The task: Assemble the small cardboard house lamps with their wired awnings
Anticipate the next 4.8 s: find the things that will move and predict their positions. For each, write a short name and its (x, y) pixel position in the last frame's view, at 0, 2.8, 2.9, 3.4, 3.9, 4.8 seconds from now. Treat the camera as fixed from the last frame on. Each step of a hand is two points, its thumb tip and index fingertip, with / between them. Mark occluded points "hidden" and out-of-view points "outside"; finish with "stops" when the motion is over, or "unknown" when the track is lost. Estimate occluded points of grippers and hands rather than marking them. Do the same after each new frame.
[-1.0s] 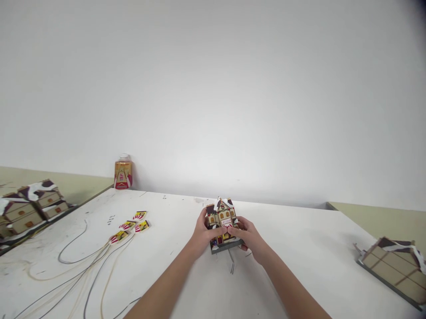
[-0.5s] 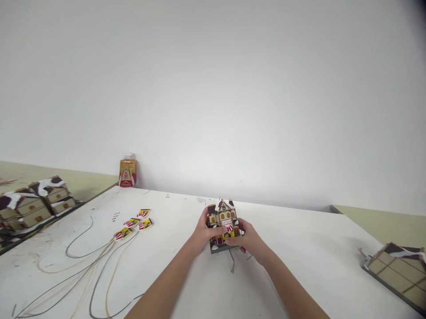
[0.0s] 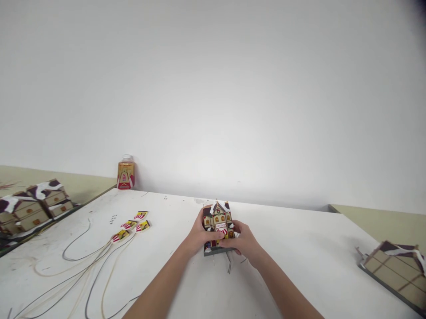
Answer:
cardboard house lamp: (218, 228) hidden hidden hidden outside outside
right hand: (221, 244)/(222, 226) (231, 226)/(232, 221) stops

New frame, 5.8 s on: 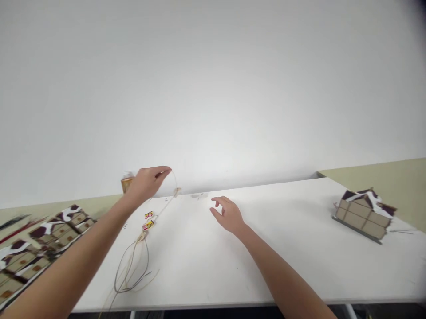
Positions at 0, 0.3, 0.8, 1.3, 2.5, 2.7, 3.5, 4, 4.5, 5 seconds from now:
cardboard house lamp: (363, 214) (363, 214) (363, 214) (363, 214) (364, 202) (319, 193) (256, 195) (256, 197) (252, 202) (240, 206)
striped awning with wires: (177, 191) (242, 195) (261, 216) (253, 223) (233, 229) (233, 228) hidden hidden hidden hidden
left hand: (170, 172)/(171, 172) (230, 183)/(232, 187) (248, 195)/(259, 192) (247, 202)/(253, 200) (222, 197)/(227, 200) (224, 197)/(228, 200) (224, 199)/(229, 199) (237, 209)/(244, 203) (245, 216)/(244, 218) (226, 204)/(220, 214)
right hand: (213, 209)/(211, 202) (235, 195)/(235, 193) (260, 196)/(262, 200) (239, 195)/(243, 198) (339, 194)/(413, 200) (314, 181)/(335, 183) (257, 180)/(243, 183) (255, 182)/(242, 185) (247, 186)/(236, 192) unknown

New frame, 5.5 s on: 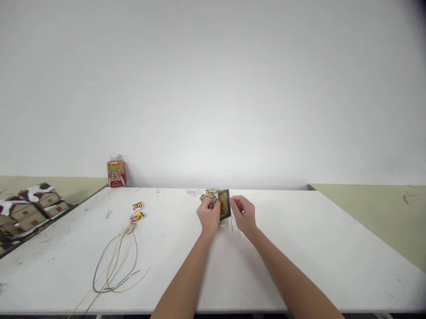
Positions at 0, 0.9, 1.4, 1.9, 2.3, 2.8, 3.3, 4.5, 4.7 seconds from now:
cardboard house lamp: (218, 203) (223, 200) stops
left hand: (217, 200)/(213, 210) (230, 211)/(229, 212) (233, 209)/(231, 210) (237, 209)/(234, 209) (238, 209)/(234, 211) (237, 216)/(235, 208) (235, 222)/(233, 206) (232, 214)/(231, 215) (231, 214)/(231, 215)
right hand: (232, 201)/(230, 202) (234, 205)/(227, 205) (236, 206)/(233, 207) (249, 198)/(247, 202) (249, 194)/(249, 198) (244, 193)/(251, 199) (249, 188)/(252, 194) (244, 194)/(249, 198) (243, 200)/(246, 204)

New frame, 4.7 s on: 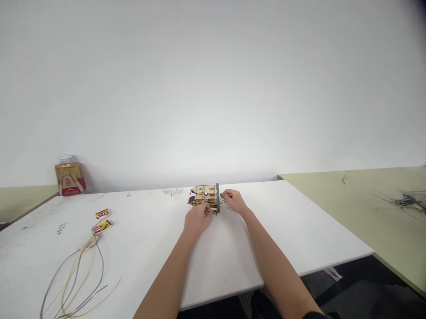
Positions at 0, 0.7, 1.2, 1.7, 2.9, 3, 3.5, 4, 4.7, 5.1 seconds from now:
striped awning with wires: (213, 212) (214, 207) (215, 208) (210, 204) (209, 205) (208, 204) hidden hidden hidden hidden
left hand: (210, 210)/(210, 212) (209, 206)/(210, 208) (209, 204)/(209, 205) (207, 203)/(207, 203) (205, 203)/(203, 192) (206, 204)/(203, 192) (205, 208)/(201, 190) (203, 211)/(200, 188) (202, 211)/(205, 190) (202, 209)/(199, 192)
right hand: (222, 196)/(224, 199) (217, 211)/(223, 209) (215, 209)/(230, 208) (213, 207)/(229, 207) (212, 205)/(225, 211) (212, 205)/(223, 211) (211, 206)/(218, 213) (208, 209)/(214, 218) (207, 211)/(213, 220) (207, 209)/(216, 216)

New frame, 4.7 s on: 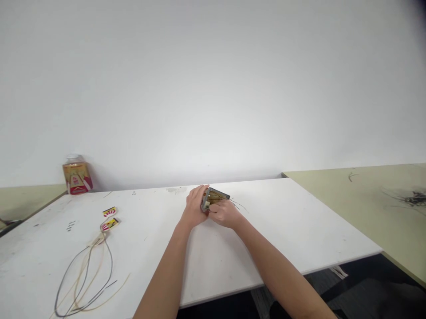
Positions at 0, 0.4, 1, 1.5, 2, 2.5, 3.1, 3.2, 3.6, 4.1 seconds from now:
cardboard house lamp: (212, 198) (208, 198) (205, 197) (201, 197) (206, 206) (208, 205) (209, 203) (210, 203) (211, 203) (214, 205)
striped awning with wires: hidden hidden hidden hidden (205, 201) (207, 196) (209, 195) (209, 195) (210, 195) (214, 199)
left hand: (206, 209)/(209, 187) (206, 207)/(203, 190) (203, 204)/(198, 190) (209, 199)/(194, 188) (210, 194)/(209, 193) (211, 198)/(208, 194) (211, 196)/(207, 195) stops
right hand: (211, 209)/(218, 217) (211, 207)/(220, 214) (213, 205)/(214, 200) (211, 206)/(212, 190) (209, 205)/(215, 184) (213, 197)/(219, 183) (214, 196)/(221, 183) (214, 196)/(221, 183) (215, 196)/(225, 181) (217, 192)/(223, 183)

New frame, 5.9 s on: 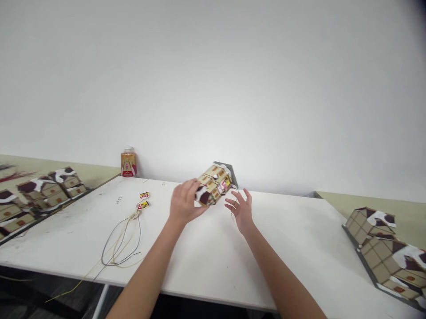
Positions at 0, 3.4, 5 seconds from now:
cardboard house lamp: (396, 268) (396, 268) (311, 239)
left hand: (206, 203)/(198, 184) (155, 218)/(155, 200) (172, 227)/(172, 222)
right hand: (238, 193)/(244, 189) (246, 192)/(254, 186) (308, 240)/(332, 238)

